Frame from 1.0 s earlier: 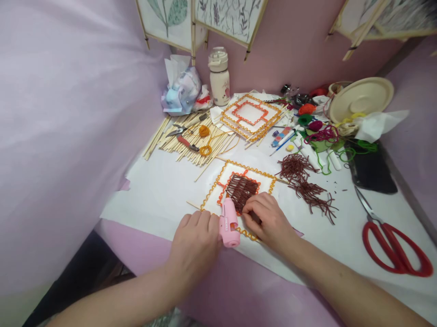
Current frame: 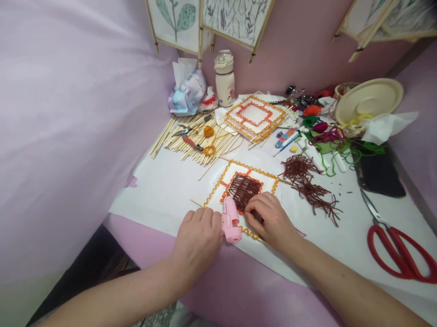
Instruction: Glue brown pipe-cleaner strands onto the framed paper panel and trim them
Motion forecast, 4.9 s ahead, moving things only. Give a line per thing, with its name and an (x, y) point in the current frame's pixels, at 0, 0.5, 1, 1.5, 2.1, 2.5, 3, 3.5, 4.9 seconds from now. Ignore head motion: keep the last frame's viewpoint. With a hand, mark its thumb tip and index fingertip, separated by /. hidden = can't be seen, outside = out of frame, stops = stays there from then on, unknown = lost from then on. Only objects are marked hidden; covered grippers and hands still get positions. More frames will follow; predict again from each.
pink hot glue gun: (231, 222) (230, 221) (230, 222) (216, 218) (190, 191) (188, 191) (187, 192) (188, 192) (190, 193)
short brown pipe-cleaner strand: (243, 214) (243, 214) (243, 213) (242, 213) (233, 195) (229, 193) (228, 194) (228, 191) hidden
left hand: (215, 226)/(215, 230) (217, 227)/(215, 228) (216, 228)/(214, 229) (218, 226)/(210, 229) (198, 197)/(204, 195) (197, 196)/(203, 199) (197, 197)/(199, 207) (197, 196)/(204, 195) (201, 201)/(197, 207)
right hand: (249, 210)/(247, 215) (249, 210)/(248, 216) (249, 210)/(248, 216) (249, 210)/(248, 216) (237, 194)/(239, 200) (231, 191)/(234, 198) (231, 195)/(231, 196) (231, 201)/(227, 199) (372, 225)/(363, 223)

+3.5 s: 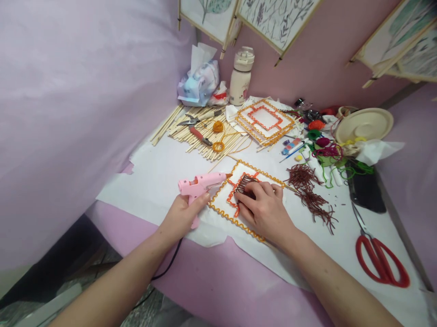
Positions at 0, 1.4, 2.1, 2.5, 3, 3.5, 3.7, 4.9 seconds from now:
pink hot glue gun: (199, 186) (201, 188) (203, 188) (202, 191) (191, 208) (171, 184) (172, 181) (182, 177)
short brown pipe-cleaner strand: hidden hidden (387, 215) (298, 222) (296, 219) stops
left hand: (212, 192)/(213, 192) (214, 197)/(205, 203) (215, 199)/(207, 204) (215, 202)/(208, 205) (205, 221)/(202, 220) (181, 195)/(174, 191) (173, 190)/(169, 187) (188, 185)/(174, 178)
right hand: (240, 201)/(235, 198) (367, 235)/(357, 233) (395, 226)/(386, 226) (317, 226)/(313, 222) (300, 221)/(295, 213) (303, 223)/(298, 219) (302, 224)/(296, 220) (303, 225)/(300, 229)

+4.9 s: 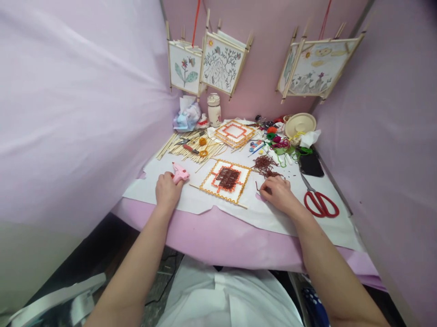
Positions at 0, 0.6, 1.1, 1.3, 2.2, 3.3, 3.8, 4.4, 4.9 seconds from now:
pink hot glue gun: (180, 174) (177, 177) (177, 177) (177, 177) (177, 177) (184, 178) (186, 176) (181, 177) (199, 176)
short brown pipe-cleaner strand: (257, 188) (227, 182) (225, 186) (224, 188) (224, 187) (217, 199) (225, 194) (233, 189) (228, 188)
left hand: (184, 178)/(174, 175) (221, 183)/(224, 180) (225, 187)/(226, 186) (224, 187)/(225, 188) (222, 187)/(224, 189) (188, 179)/(194, 187) (193, 180)/(188, 180) (185, 182)/(188, 185) (202, 182)/(198, 192)
right hand: (263, 190)/(263, 194) (231, 181)/(232, 185) (227, 187)/(229, 190) (227, 189)/(227, 188) (226, 188)/(225, 191) (221, 198)/(221, 203) unknown

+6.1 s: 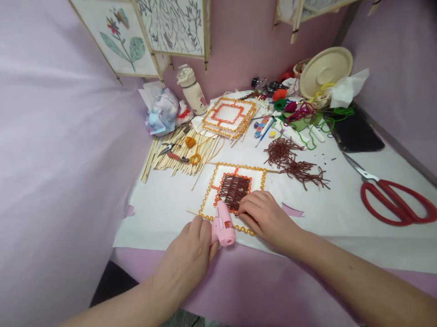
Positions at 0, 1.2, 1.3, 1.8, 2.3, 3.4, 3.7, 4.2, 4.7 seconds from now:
pink hot glue gun: (223, 226) (224, 226) (224, 226) (224, 225) (224, 226) (186, 189) (184, 192) (173, 191) (172, 190)
short brown pipe-cleaner strand: (236, 214) (237, 215) (237, 215) (237, 214) (237, 215) (234, 213) (225, 201) (220, 197) (220, 197)
left hand: (213, 238)/(210, 238) (211, 238)/(209, 242) (211, 238)/(208, 242) (211, 236)/(208, 241) (211, 236)/(208, 241) (187, 200)/(183, 222) (186, 199)/(194, 210) (175, 198)/(189, 202) (176, 197)/(190, 203)
right hand: (239, 213)/(240, 217) (239, 213)/(241, 217) (239, 213)/(241, 217) (239, 213)/(241, 216) (240, 213)/(241, 217) (241, 211)/(240, 215) (229, 200)/(231, 206) (221, 197)/(225, 204) (222, 198)/(223, 202)

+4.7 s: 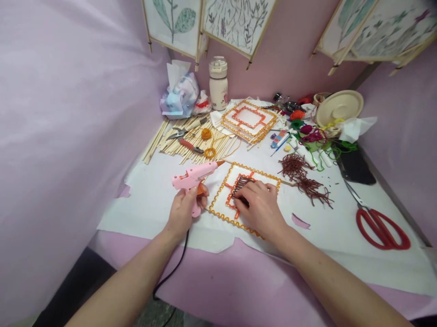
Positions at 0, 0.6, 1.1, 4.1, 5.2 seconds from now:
short brown pipe-cleaner strand: hidden hidden hidden (321, 193) (286, 199)
right hand: (237, 197)/(237, 201) (238, 203)/(233, 203) (239, 202)/(234, 201) (337, 193)/(332, 193) (294, 206)/(288, 196)

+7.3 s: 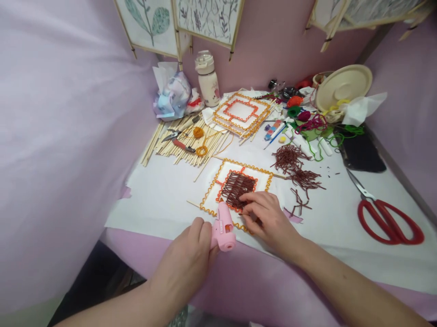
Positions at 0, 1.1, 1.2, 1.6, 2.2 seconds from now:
pink hot glue gun: (223, 229) (228, 223) (228, 223) (227, 223) (228, 216)
left hand: (211, 239)/(210, 243) (214, 234)/(209, 240) (214, 233)/(210, 240) (215, 233)/(210, 239) (220, 224)/(211, 227)

